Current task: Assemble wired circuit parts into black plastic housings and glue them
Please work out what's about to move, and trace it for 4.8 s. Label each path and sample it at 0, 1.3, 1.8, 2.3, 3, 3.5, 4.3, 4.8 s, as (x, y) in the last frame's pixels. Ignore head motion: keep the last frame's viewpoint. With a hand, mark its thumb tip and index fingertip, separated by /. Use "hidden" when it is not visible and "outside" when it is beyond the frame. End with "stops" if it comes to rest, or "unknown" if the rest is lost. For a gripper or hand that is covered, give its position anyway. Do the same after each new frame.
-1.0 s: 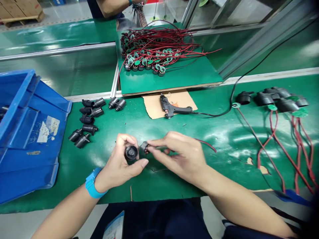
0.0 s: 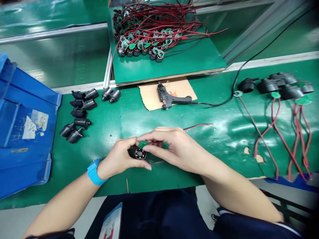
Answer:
black plastic housing: (136, 153) (139, 145) (242, 93) (279, 79) (285, 83) stops
black plastic housing: (75, 135) (75, 135) (77, 136) (79, 136) (118, 130) (119, 135) (128, 149) (134, 147)
circuit part with red wire: (142, 150) (148, 147) (252, 100) (268, 97) (294, 93) stops
circuit part with red wire: (159, 56) (159, 56) (159, 56) (159, 56) (159, 55) (158, 62) (138, 147) (142, 144)
left hand: (154, 170)/(145, 152) (144, 153)/(152, 142) unknown
right hand: (146, 146)/(137, 142) (141, 153)/(135, 137) (236, 101)/(238, 83) (268, 78)/(274, 71) (165, 57)/(159, 48) (157, 59)/(162, 59) (139, 144)/(137, 143) (142, 142)/(136, 134)

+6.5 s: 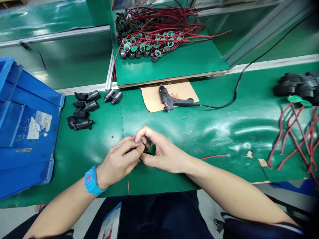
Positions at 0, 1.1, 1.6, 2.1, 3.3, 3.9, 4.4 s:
black plastic housing: (144, 149) (266, 89) (271, 85) stops
black plastic housing: (84, 124) (91, 126) (112, 133) (119, 133) (137, 158) (140, 155) (142, 149)
circuit part with red wire: (151, 149) hidden (282, 92) stops
circuit part with red wire: (156, 56) (156, 56) (156, 56) (160, 64) (148, 160) (149, 151) (148, 143)
left hand: (140, 154)/(149, 150) (90, 131)/(92, 127) (118, 133)/(114, 126) (126, 133)/(123, 127) (154, 173)/(144, 158) (151, 166)/(149, 151) (146, 155)/(150, 145)
right hand: (143, 156)/(137, 144) (267, 95)/(282, 91) (175, 62)/(170, 58) (159, 69)/(159, 65) (147, 159)/(145, 155) (160, 145)/(153, 147) (149, 152)/(140, 138)

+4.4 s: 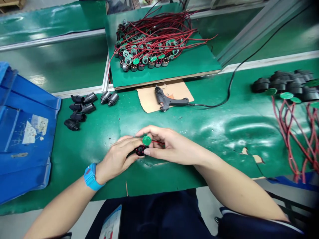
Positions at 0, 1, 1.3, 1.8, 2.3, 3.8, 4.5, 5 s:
black plastic housing: (139, 150) (140, 149) (145, 149) (257, 85) (255, 88) stops
black plastic housing: (113, 99) (113, 99) (113, 99) (112, 98) (120, 121) (121, 136) (120, 158) (116, 146)
circuit part with red wire: (145, 144) (146, 148) (158, 148) (213, 121) (261, 97) stops
circuit part with red wire: (164, 62) (164, 62) (164, 62) (164, 62) (178, 60) (145, 120) (139, 146) (145, 143)
left hand: (143, 156)/(146, 146) (140, 158)/(144, 151) (148, 162)/(142, 136) (115, 103)/(109, 92) (125, 124)/(122, 116) (130, 138)/(125, 129) (135, 149)/(137, 143) (134, 148)/(135, 141)
right hand: (146, 153)/(136, 139) (139, 156)/(135, 144) (152, 155)/(151, 147) (244, 82)/(252, 80) (175, 62)/(173, 59) (150, 121)/(145, 121) (137, 152)/(139, 148) (144, 143)/(148, 146)

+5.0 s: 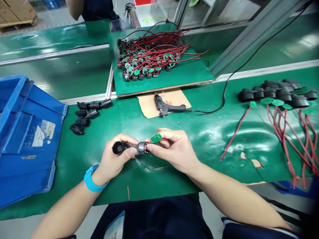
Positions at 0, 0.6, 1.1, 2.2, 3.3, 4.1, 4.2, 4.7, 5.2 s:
black plastic housing: (119, 148) (122, 150) (122, 152) (137, 151) (137, 149) (145, 148) (139, 147) (216, 103) (249, 92)
circuit part with red wire: (146, 145) (147, 144) (142, 145) (143, 149) (148, 143) (150, 144) (149, 141) (230, 109) (236, 105)
left hand: (136, 149)/(136, 143) (138, 161)/(136, 145) (141, 150)/(134, 147) (148, 155)/(144, 146) (145, 151)/(143, 144) (141, 151)/(146, 146) (143, 149)/(144, 143) (110, 122)/(102, 110) (99, 116)/(98, 110)
right hand: (145, 145)/(149, 148) (145, 144)/(151, 149) (145, 146)/(144, 148) (147, 147)/(150, 149) (143, 150)/(138, 138) (142, 153)/(140, 140) (142, 151)/(139, 137) (212, 114)/(220, 106) (228, 90)/(240, 85)

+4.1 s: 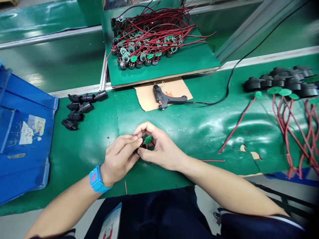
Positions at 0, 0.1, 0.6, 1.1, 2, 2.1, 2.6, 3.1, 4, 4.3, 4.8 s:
black plastic housing: (141, 144) (135, 143) (219, 93) (256, 79) (243, 83) stops
black plastic housing: (86, 108) (86, 108) (87, 108) (88, 107) (107, 126) (107, 126) (102, 141) (107, 156) (137, 149) (134, 146) (138, 145)
circuit part with red wire: (147, 141) (145, 137) (239, 98) (245, 94) (254, 87) stops
circuit part with red wire: hidden hidden hidden hidden (151, 66) (154, 66) (123, 134) (136, 148) (143, 147) (141, 143) (143, 143)
left hand: (138, 146)/(142, 141) (140, 145)/(141, 138) (104, 117)/(94, 103) (92, 110)/(90, 104) (117, 126)/(118, 120) (117, 126)/(118, 120) (113, 132)/(125, 132) (137, 164)/(127, 145) (144, 154)/(147, 141) (141, 151)/(145, 137) (142, 150)/(145, 142)
right hand: (138, 149)/(136, 135) (138, 147)/(135, 133) (214, 105)/(224, 96) (233, 78)/(248, 71) (152, 68)/(149, 60) (148, 73)/(149, 63) (112, 136)/(114, 130) (137, 151)/(136, 146) (144, 145)/(142, 142) (152, 138)/(144, 137) (145, 146)/(137, 133)

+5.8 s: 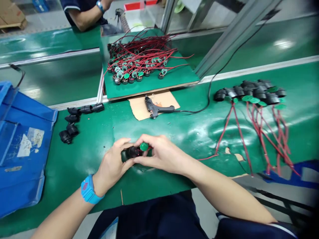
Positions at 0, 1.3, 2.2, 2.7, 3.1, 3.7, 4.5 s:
black plastic housing: (131, 153) (212, 95) stops
black plastic housing: (98, 108) (110, 137) (114, 144) (122, 150) (130, 152) (131, 151) (134, 151)
circuit part with red wire: (143, 148) (223, 99) stops
circuit part with red wire: (162, 74) (159, 74) (139, 83) (151, 137) (134, 154) (134, 148) (140, 147)
left hand: (137, 159)/(130, 139) (114, 139)/(116, 132) (118, 148)/(118, 140) (128, 152)/(126, 147) (132, 158)/(135, 143) (134, 156)/(136, 145) (132, 156)/(139, 147)
right hand: (135, 163)/(134, 151) (163, 73)/(160, 72) (137, 85)/(142, 84) (160, 140)/(158, 137) (137, 150)/(137, 151) (143, 145)/(141, 148) (133, 158)/(126, 142)

